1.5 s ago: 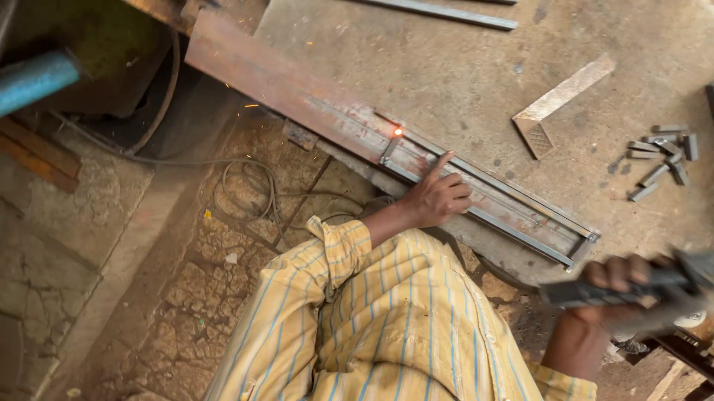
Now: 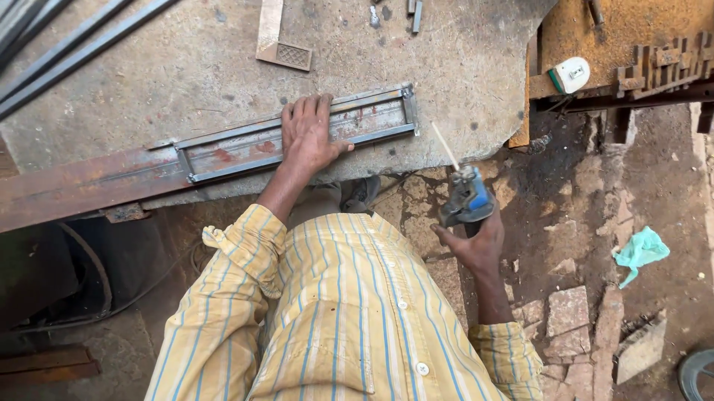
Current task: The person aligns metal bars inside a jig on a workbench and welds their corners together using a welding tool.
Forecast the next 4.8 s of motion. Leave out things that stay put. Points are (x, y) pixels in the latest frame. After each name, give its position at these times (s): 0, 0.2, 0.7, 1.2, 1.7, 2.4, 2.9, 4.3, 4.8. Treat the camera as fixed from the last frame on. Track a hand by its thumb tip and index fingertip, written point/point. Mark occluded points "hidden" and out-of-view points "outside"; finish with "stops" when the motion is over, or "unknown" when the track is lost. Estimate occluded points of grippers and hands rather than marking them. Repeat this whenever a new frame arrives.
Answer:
blue and black welding electrode holder: (470, 202) (454, 197) (452, 192) (450, 193) (451, 191) (530, 175) (483, 81) (470, 111) (470, 111)
rectangular metal bar frame: (298, 134) (298, 134) (298, 134) (298, 134) (298, 134) (298, 134) (298, 134) (293, 168) (338, 122)
left hand: (352, 151)/(327, 97) (351, 151)/(326, 96) (351, 150)/(325, 97) (350, 152)/(326, 97) (350, 151)/(326, 94) (352, 151)/(327, 97) (332, 155)/(313, 115) (283, 190)/(287, 152) (318, 163)/(306, 91)
right hand: (435, 229)/(481, 194) (422, 228)/(457, 195) (417, 227)/(449, 193) (420, 225)/(448, 194) (417, 224)/(450, 190) (511, 181)/(526, 158) (479, 116)/(510, 78) (304, 184)/(300, 172) (329, 163)/(319, 147)

